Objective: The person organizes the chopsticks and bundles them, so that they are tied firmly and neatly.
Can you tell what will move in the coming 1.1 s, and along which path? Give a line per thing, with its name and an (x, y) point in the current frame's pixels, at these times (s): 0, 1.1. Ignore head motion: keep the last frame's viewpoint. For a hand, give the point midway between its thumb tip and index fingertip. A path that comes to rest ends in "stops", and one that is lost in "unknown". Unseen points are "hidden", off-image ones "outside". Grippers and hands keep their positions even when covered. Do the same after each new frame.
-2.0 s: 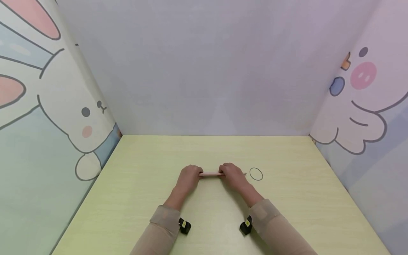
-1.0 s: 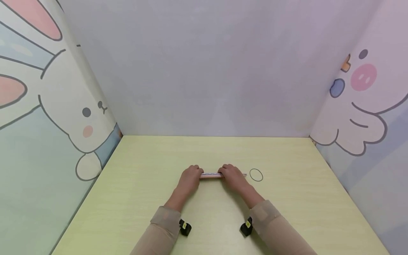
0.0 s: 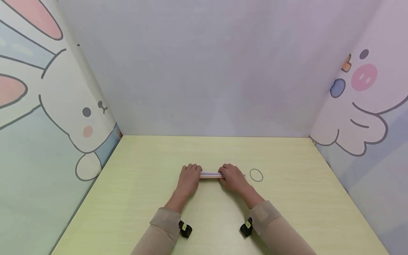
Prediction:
left hand: (199, 175) (196, 164)

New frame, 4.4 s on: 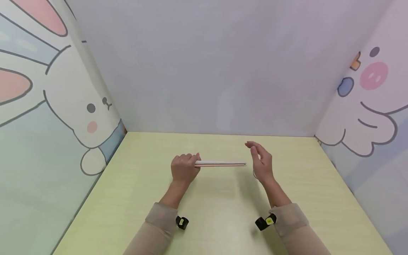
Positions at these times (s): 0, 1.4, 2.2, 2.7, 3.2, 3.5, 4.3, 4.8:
bundle of pastel chopsticks: (210, 164) (208, 165) (208, 164) (207, 163) (206, 159) stops
blue rubber band: (256, 174) (257, 174) (249, 163) (239, 162) (236, 161) (232, 163) stops
right hand: (252, 145) (261, 169) (256, 159) (247, 158) (240, 164) (241, 176) (225, 181) (229, 179)

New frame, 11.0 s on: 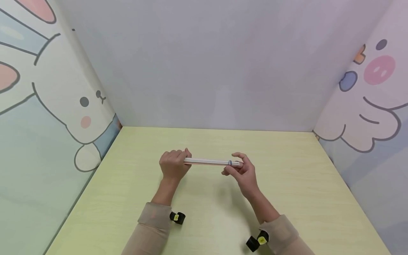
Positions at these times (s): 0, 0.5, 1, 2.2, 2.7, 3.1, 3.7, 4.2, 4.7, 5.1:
bundle of pastel chopsticks: (203, 161) (202, 161) (201, 160) (207, 161) (209, 161) (210, 161) (212, 162) (211, 159) (214, 162) (211, 160)
left hand: (182, 157) (182, 157) (181, 156) (187, 156) (189, 155) stops

